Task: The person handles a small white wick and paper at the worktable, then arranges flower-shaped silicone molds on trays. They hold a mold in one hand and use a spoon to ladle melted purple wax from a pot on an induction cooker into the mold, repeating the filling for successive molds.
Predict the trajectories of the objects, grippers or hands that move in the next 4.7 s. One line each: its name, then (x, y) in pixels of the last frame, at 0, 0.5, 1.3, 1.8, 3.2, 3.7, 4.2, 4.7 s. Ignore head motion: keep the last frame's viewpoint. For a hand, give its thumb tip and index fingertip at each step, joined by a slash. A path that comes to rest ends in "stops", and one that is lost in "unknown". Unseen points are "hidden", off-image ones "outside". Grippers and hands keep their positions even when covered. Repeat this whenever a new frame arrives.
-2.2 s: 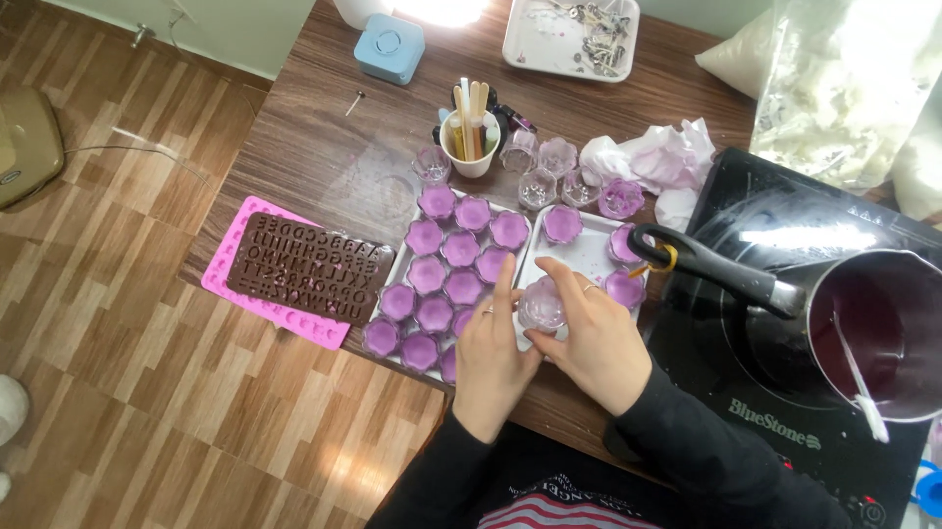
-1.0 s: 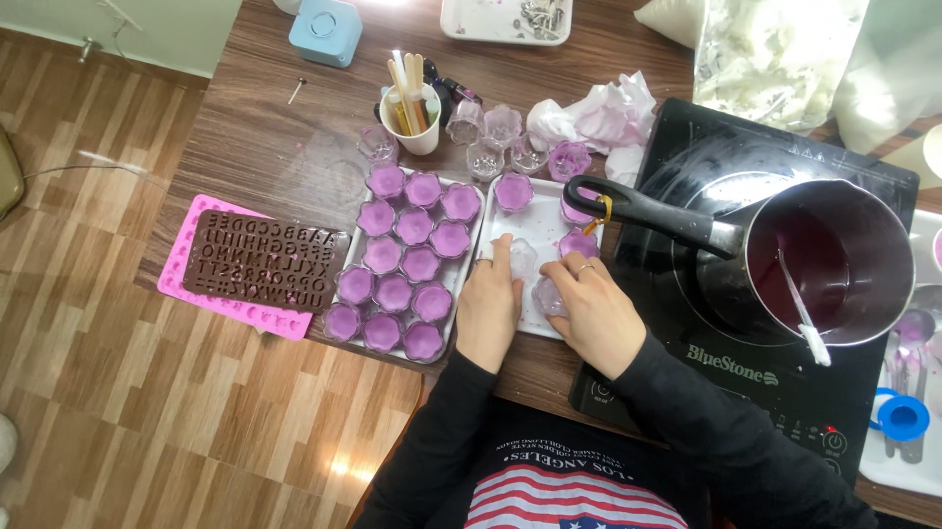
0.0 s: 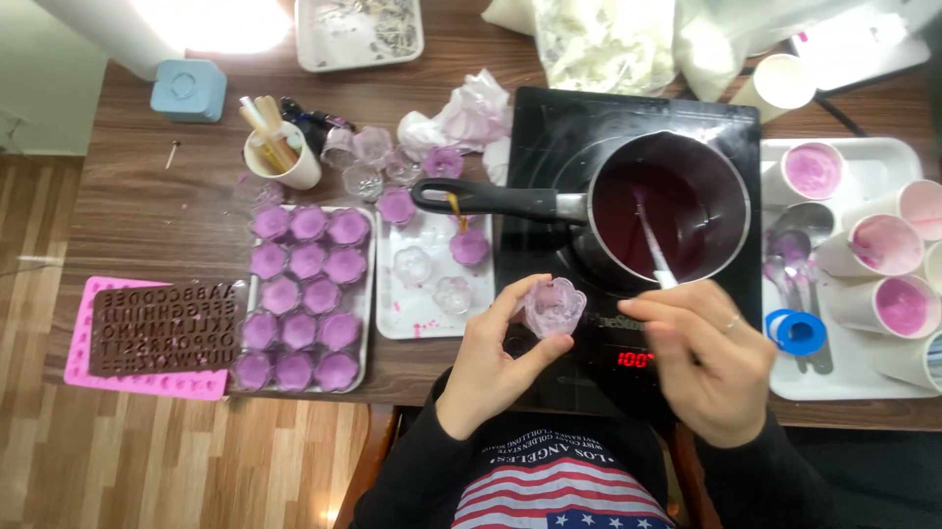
clear flower-shaped mold: (553, 307) (577, 303) (593, 304) (581, 300) (591, 293) (595, 292) (605, 270) (634, 238)
long metal spoon with white grip: (652, 242) (651, 245) (681, 227) (732, 248) (724, 220) (680, 257) (705, 240) (745, 243)
left hand: (568, 342)/(550, 277) (551, 298)/(582, 280) (609, 342)/(595, 279) (599, 338)/(579, 280) (604, 325)/(585, 267) (609, 324)/(587, 266) (624, 303)/(590, 245) (652, 271)/(600, 183)
right hand: (648, 314)/(637, 301) (637, 324)/(649, 280) (746, 247)/(743, 228) (811, 234)/(803, 235) (818, 210)/(794, 210) (781, 246)/(757, 247) (831, 247)/(806, 252) (917, 238)/(874, 247)

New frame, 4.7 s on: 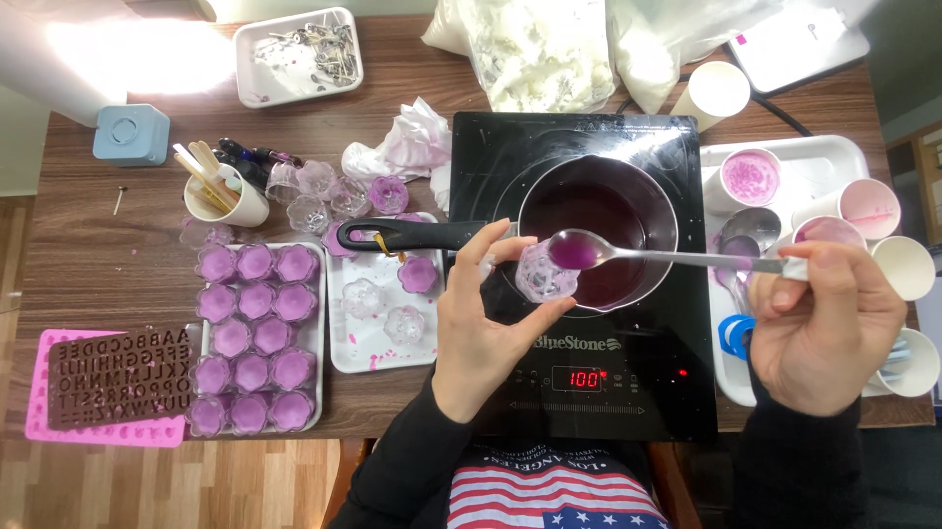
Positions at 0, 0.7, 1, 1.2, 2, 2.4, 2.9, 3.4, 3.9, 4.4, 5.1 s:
clear flower-shaped mold: (545, 273) (546, 275) (515, 290) (509, 297) (525, 295) (562, 271) (566, 263) (539, 274) (509, 293) (513, 294) (560, 266)
long metal spoon with white grip: (677, 257) (669, 272) (674, 236) (655, 247) (634, 249) (701, 224) (683, 273) (693, 239) (640, 247) (620, 260) (698, 229)
left hand: (568, 304)/(504, 221) (566, 307)/(501, 224) (537, 323)/(466, 248) (530, 328)/(466, 257) (543, 327)/(489, 255) (576, 304)/(529, 223) (587, 296)/(533, 207) (555, 308)/(505, 230) (528, 324)/(477, 260) (533, 325)/(480, 261) (578, 300)/(525, 224)
right hand: (827, 254)/(788, 264) (829, 286)/(788, 289) (778, 262)/(760, 259) (723, 263)/(713, 257) (739, 260)/(721, 257) (847, 245)/(814, 253) (828, 297)/(801, 304) (829, 267)/(804, 280) (699, 256)/(689, 249) (719, 260)/(700, 257) (848, 240)/(814, 255)

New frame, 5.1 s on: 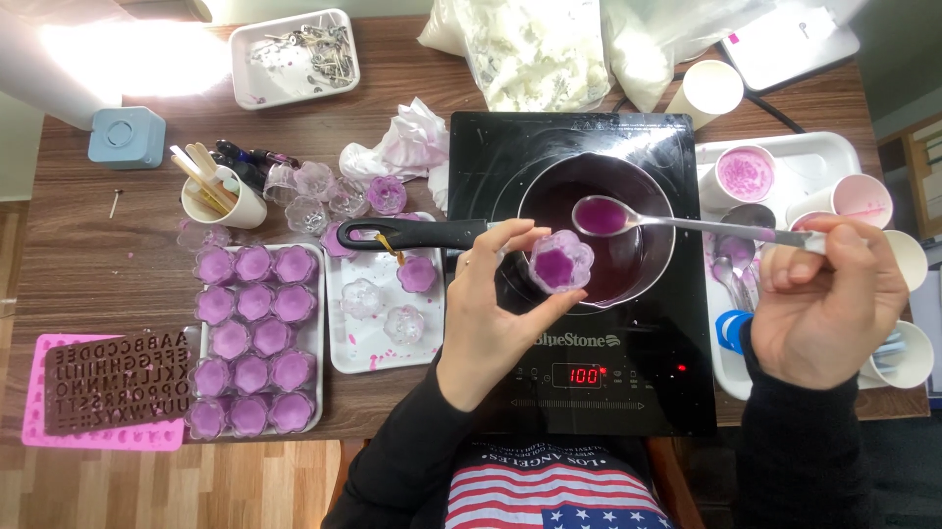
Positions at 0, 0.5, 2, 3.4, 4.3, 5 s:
clear flower-shaped mold: (559, 262) (557, 259) (539, 277) (568, 246) (558, 258) (555, 266)
long metal spoon with white grip: (695, 225) (676, 281) (620, 266) (691, 243) (638, 314) (646, 317)
left hand: (578, 296)/(524, 221) (577, 291)/(519, 212) (545, 317)/(502, 249) (585, 275)/(528, 191) (578, 285)/(518, 221) (575, 295)/(507, 224)
right hand: (841, 234)/(809, 248) (805, 307)/(786, 294) (697, 255)/(683, 255) (830, 246)/(799, 256) (723, 346)/(735, 350) (749, 369)/(758, 363)

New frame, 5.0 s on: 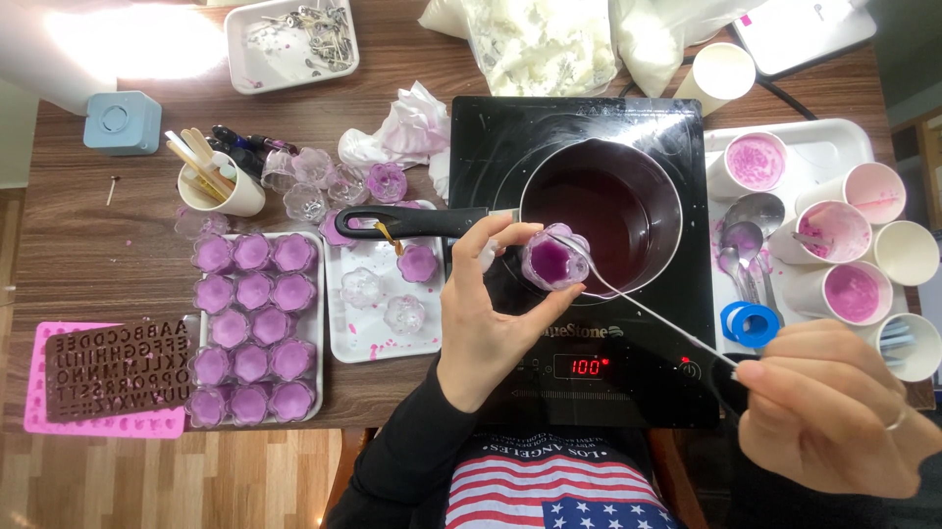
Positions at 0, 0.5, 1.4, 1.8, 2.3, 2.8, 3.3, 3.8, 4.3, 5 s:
clear flower-shaped mold: (555, 257) (553, 262) (515, 283) (514, 286) (526, 274) (564, 244) (557, 248) (536, 263) (535, 276) (527, 265)
long metal spoon with white grip: (648, 310) (639, 315) (638, 236) (623, 249) (653, 220) (697, 224) (685, 268) (675, 213) (637, 229) (633, 226)
left hand: (575, 287)/(505, 214) (574, 290)/(508, 220) (531, 314)/(463, 243) (532, 318)/(466, 239) (544, 307)/(475, 229) (586, 277)/(520, 187) (580, 280)/(506, 193) (551, 295)/(487, 231) (547, 315)/(485, 255) (543, 296)/(480, 245)
right hand: (754, 365)/(763, 359) (737, 367)/(746, 365) (723, 235)/(707, 238) (701, 238)/(687, 236) (769, 221)/(747, 231) (859, 219)/(824, 236) (849, 295)/(824, 279) (803, 222)/(775, 232) (701, 225)/(691, 221) (740, 223)/(719, 229)

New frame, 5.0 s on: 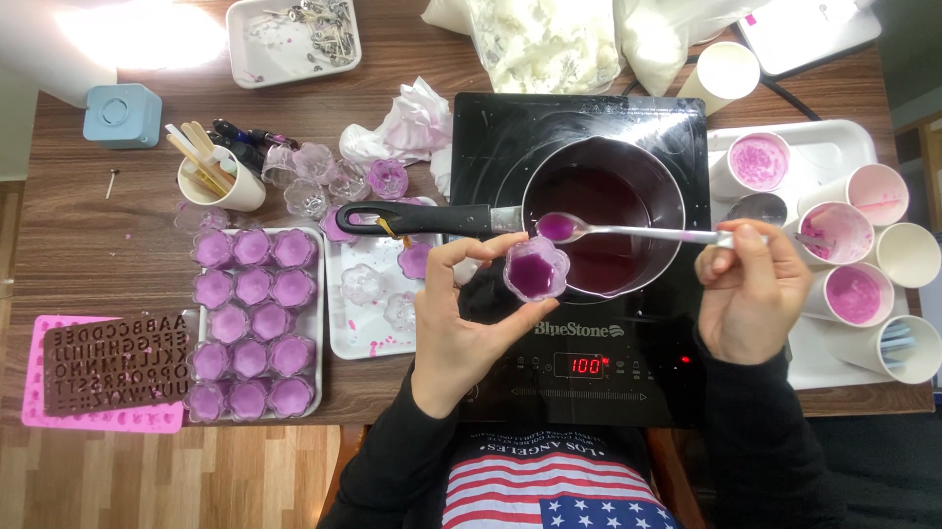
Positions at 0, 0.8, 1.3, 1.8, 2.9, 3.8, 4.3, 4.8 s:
clear flower-shaped mold: (536, 270) (561, 245) (546, 251) (518, 269) (559, 247) (547, 248) (518, 265) (523, 265)
long metal spoon with white grip: (640, 231) (680, 254) (694, 228) (639, 224) (691, 215) (692, 237) (644, 222) (622, 237)
left hand: (551, 301)/(489, 250) (577, 276)/(518, 225) (561, 281)/(496, 235) (534, 302)/(469, 256) (577, 280)/(516, 226) (562, 281)/(498, 232) (535, 298)/(471, 255) (538, 301)/(476, 254)
right hand: (748, 230)/(727, 236) (822, 259)/(790, 268) (845, 259)/(813, 267) (707, 236)/(694, 228) (843, 233)/(810, 239) (849, 255)/(810, 263) (709, 230)/(695, 231) (724, 231)/(703, 230)

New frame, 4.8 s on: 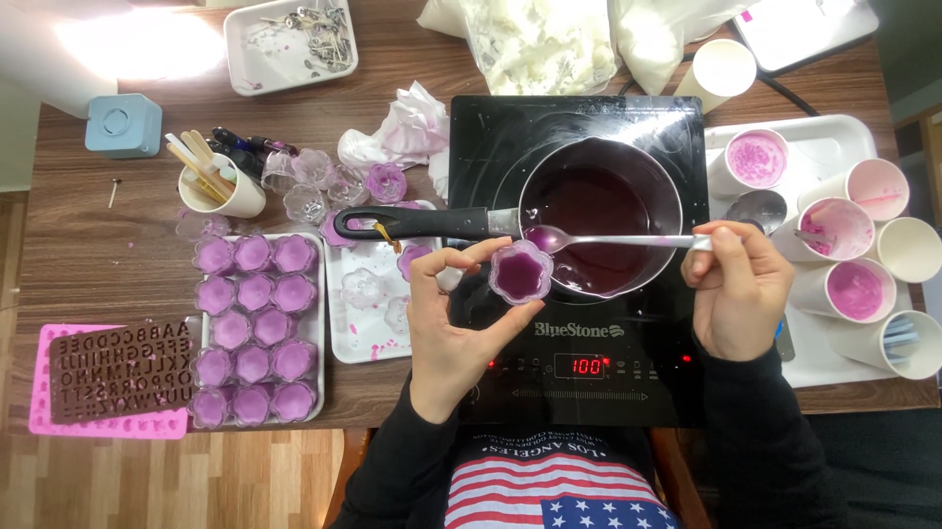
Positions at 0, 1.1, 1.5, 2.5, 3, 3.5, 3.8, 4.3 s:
clear flower-shaped mold: (520, 272) (550, 250) (551, 252) (515, 262) (544, 260) (559, 251) (556, 253) (537, 260)
long metal spoon with white grip: (621, 240) (665, 259) (675, 251) (617, 246) (672, 202) (679, 244) (676, 270) (674, 207)
left hand: (536, 307)/(472, 261) (566, 281)/(507, 226) (567, 283)/(506, 226) (532, 295)/(465, 248) (559, 293)/(496, 240) (577, 282)/(513, 224) (573, 286)/(510, 228) (553, 291)/(487, 237)
right hand: (724, 232)/(703, 232) (816, 269)/(782, 278) (833, 267)/(794, 268) (713, 230)/(691, 233) (798, 207)/(774, 219) (835, 239)/(797, 261) (849, 294)/(819, 278) (796, 219)/(767, 226)

